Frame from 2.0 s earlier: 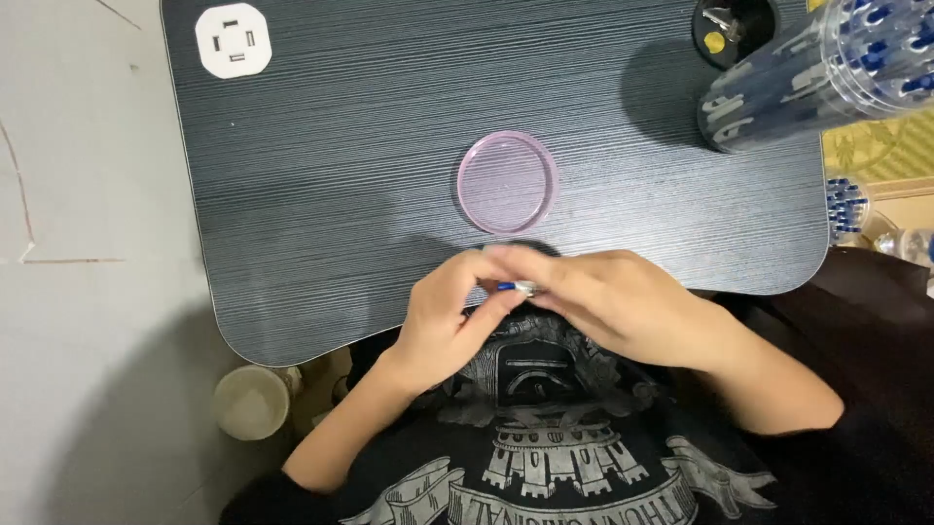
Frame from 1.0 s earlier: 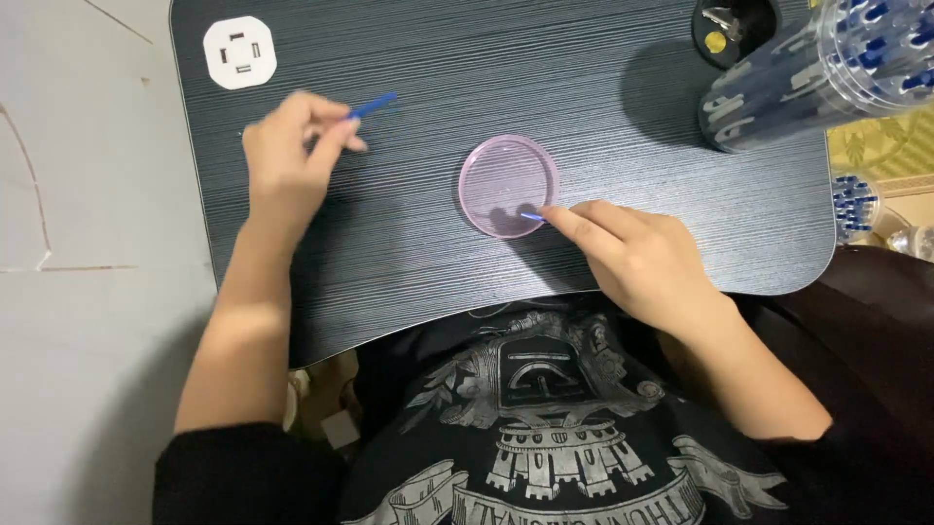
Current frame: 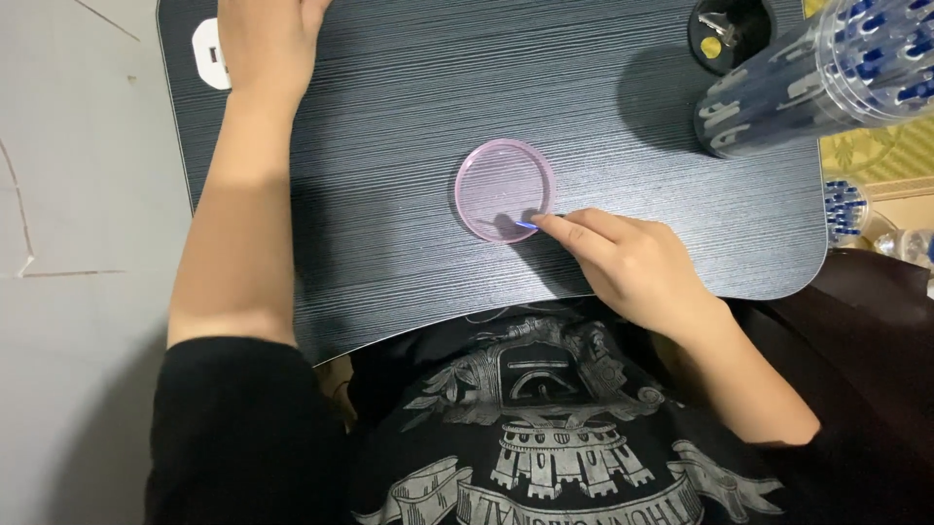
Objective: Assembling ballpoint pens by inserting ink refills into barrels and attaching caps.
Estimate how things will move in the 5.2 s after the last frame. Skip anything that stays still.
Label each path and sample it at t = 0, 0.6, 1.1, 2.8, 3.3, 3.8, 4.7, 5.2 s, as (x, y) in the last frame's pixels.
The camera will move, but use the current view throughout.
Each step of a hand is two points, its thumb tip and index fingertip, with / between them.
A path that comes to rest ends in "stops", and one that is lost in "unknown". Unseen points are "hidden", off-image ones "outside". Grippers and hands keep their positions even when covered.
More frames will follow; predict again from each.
thin blue ink refill: (527, 225) (480, 245) (381, 218) (389, 215) stops
thin blue ink refill: hidden hidden hidden hidden hidden hidden (566, 262) (545, 192)
clear pen barrel with white end: hidden hidden hidden hidden hidden hidden (565, 262) (636, 178)
left hand: outside/(297, 3) (452, 247)/(441, 241) (336, 229)/(325, 228) (349, 249)/(339, 237) (362, 256)/(352, 238) (398, 265)/(396, 248) (470, 248)/(477, 253) (332, 233)/(337, 243)
right hand: (583, 239)/(541, 217) (549, 244)/(511, 235) (564, 222)/(556, 227) unknown

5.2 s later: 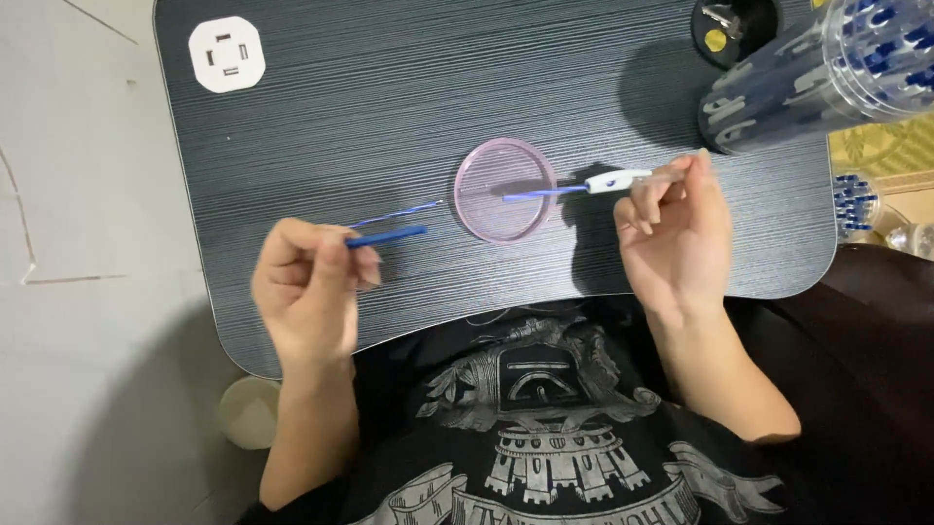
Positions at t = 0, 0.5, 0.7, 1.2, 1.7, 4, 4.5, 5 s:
blue plastic pen cap: (387, 236) (367, 67) (368, 16) (356, 3) stops
thin blue ink refill: (552, 193) (533, 208) (528, 210) (530, 209) (474, 213) (390, 207) stops
clear pen barrel with white end: (647, 178) (611, 189) (609, 190) (610, 191) (581, 197) hidden hidden hidden
left hand: (334, 235)/(339, 246) (344, 76)/(342, 71) (345, 26)/(334, 23) (331, 12)/(315, 8) (427, 232)/(440, 223) (368, 218)/(368, 217) (363, 218)/(361, 219) (382, 239)/(382, 226)
right hand: (703, 157)/(677, 165) (657, 168)/(639, 182) (655, 167)/(636, 182) (660, 167)/(642, 180) (617, 183)/(594, 192) unknown

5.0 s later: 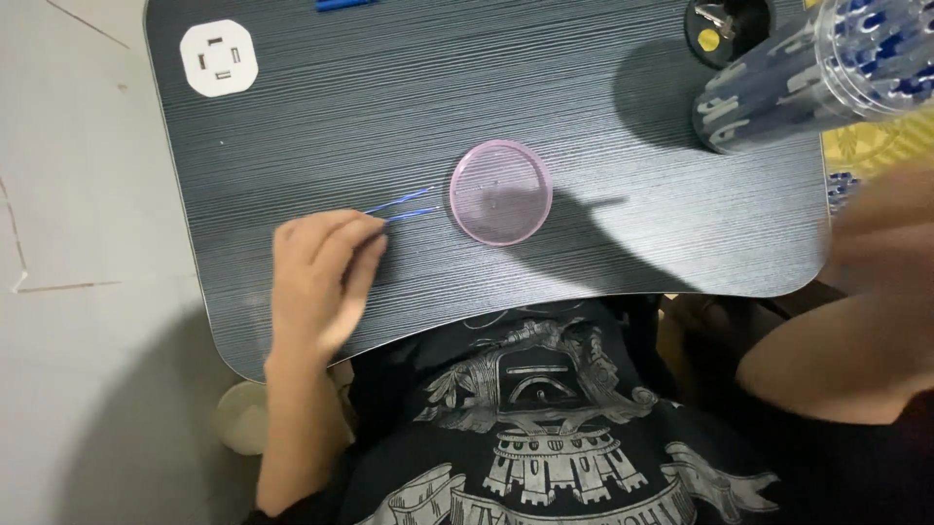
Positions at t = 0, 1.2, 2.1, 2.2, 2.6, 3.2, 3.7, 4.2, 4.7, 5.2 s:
blue plastic pen cap: hidden (477, 279) (359, 17) (359, 15) (359, 12) stops
thin blue ink refill: hidden hidden (520, 261) (522, 261) (528, 254) (532, 249) (532, 250) (485, 250) (391, 210) (391, 214)
left hand: (380, 239)/(379, 226) (450, 289)/(434, 287) (341, 30)/(319, 24) (342, 29)/(318, 21) (332, 28)/(318, 23) (311, 20)/outside (376, 100)/(368, 88) (434, 258)/(430, 251) (343, 221)/(336, 225) (345, 224)/(342, 221)

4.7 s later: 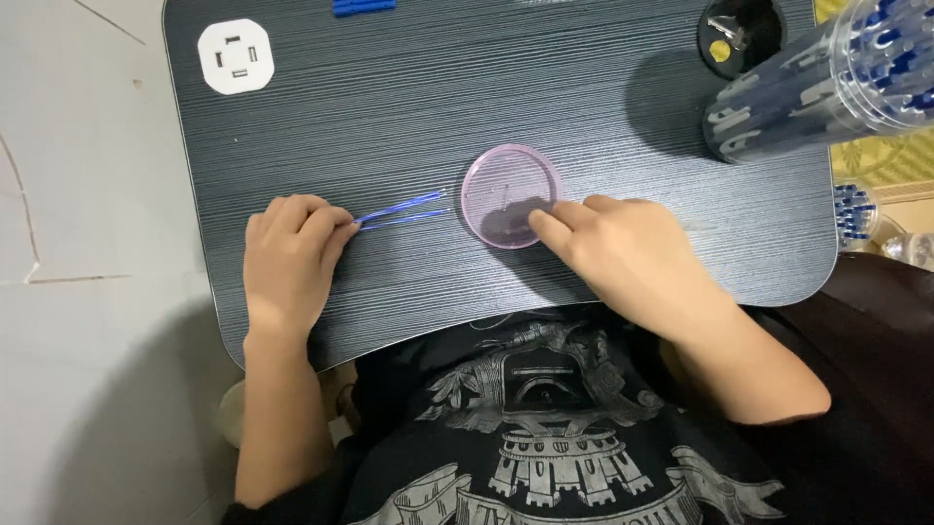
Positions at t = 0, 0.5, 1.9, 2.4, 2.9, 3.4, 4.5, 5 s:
blue plastic pen cap: hidden hidden hidden hidden hidden hidden (454, 257) (361, 52)
thin blue ink refill: hidden hidden hidden hidden hidden (569, 290) (497, 257) (538, 240)
left hand: (349, 220)/(342, 224) (351, 223)/(349, 220) (363, 225)/(357, 204) (368, 229)/(360, 208) (442, 275)/(444, 261) (481, 316)/(476, 297) (429, 253)/(433, 265) (335, 58)/(329, 63)
right hand: (572, 230)/(549, 225) (576, 125)/(553, 95) (723, 79)/(719, 49) unknown

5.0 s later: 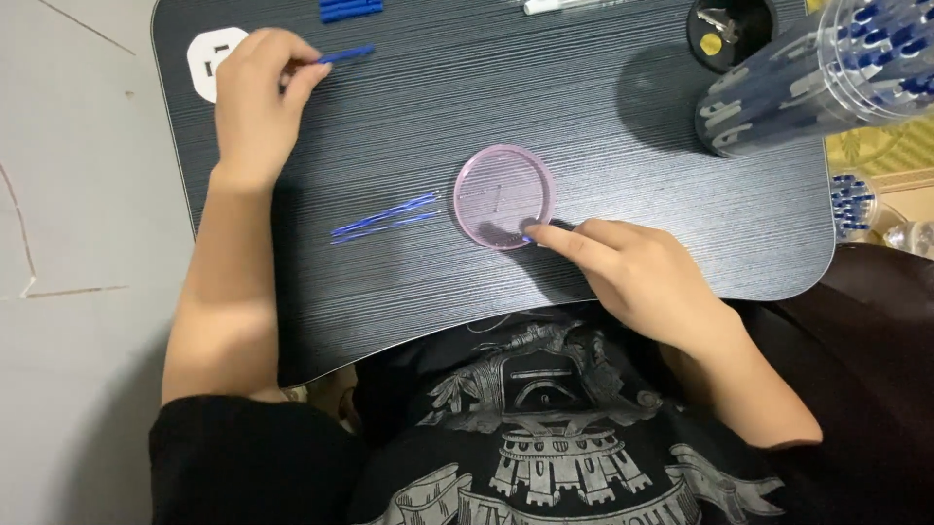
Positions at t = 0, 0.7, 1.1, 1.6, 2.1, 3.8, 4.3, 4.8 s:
blue plastic pen cap: (346, 55) (352, 18) stops
thin blue ink refill: (527, 239) (521, 256) (496, 247) (448, 226) (397, 218) hidden hidden hidden
clear pen barrel with white end: hidden hidden (531, 247) (553, 210) (556, 73) (591, 24) stops
left hand: (321, 63)/(315, 68) (323, 29)/(320, 8) (487, 261)/(485, 230) (394, 238)/(396, 240) (346, 228)/(350, 224) (345, 226)/(344, 223) (346, 220)/(343, 212) (408, 231)/(405, 214)
right hand: (593, 253)/(536, 228) (583, 268)/(529, 242) (571, 240)/(550, 233) (599, 207)/(564, 205) (575, 58)/(573, 70) (869, 62)/(858, 24) unknown

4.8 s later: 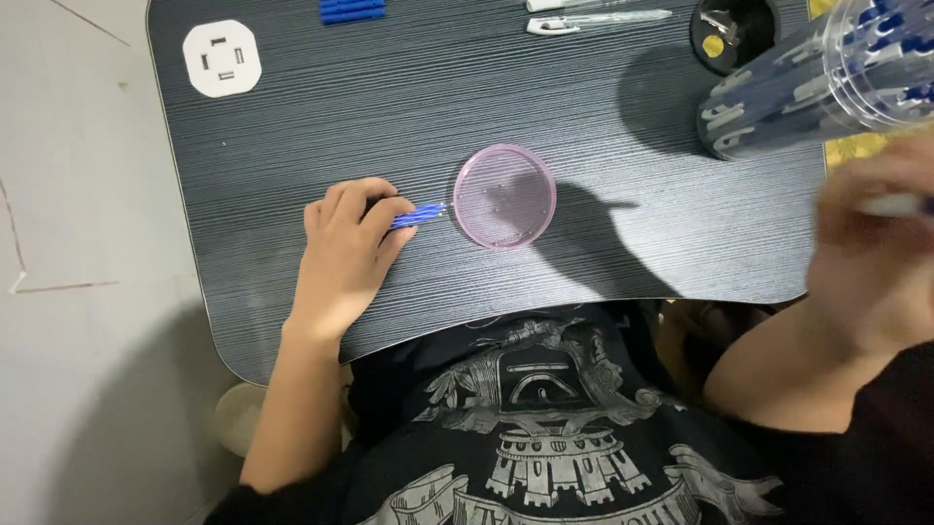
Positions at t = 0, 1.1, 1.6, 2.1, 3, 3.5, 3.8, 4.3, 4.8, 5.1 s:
blue plastic pen cap: (927, 206) (494, 286) (486, 301) (489, 290) (349, 83) (361, 66) stops
thin blue ink refill: hidden hidden hidden hidden (521, 213) (518, 212) (527, 208) (451, 206) (404, 207) (403, 207)
clear pen barrel with white end: (886, 206) (527, 287) hidden hidden (549, 214) (567, 211) (571, 210) (566, 209) (605, 94) (587, 63)
left hand: (411, 228)/(409, 210) (487, 292)/(496, 284) (483, 301)/(479, 307) (475, 292)/(477, 286) (327, 94)/(294, 111) (331, 80)/(303, 69) (504, 217)/(499, 199) (402, 215)/(404, 214) (365, 224)/(374, 213) (375, 225)/(378, 211)
right hand: (882, 191)/(836, 150) (532, 296)/(503, 252) (532, 304)/(487, 287) (548, 287)/(510, 278) (602, 215)/(574, 214) (609, 205)/(603, 224) (594, 217)/(587, 214) (589, 212)/(586, 216) (587, 97)/(551, 81) (586, 79)/(557, 59)

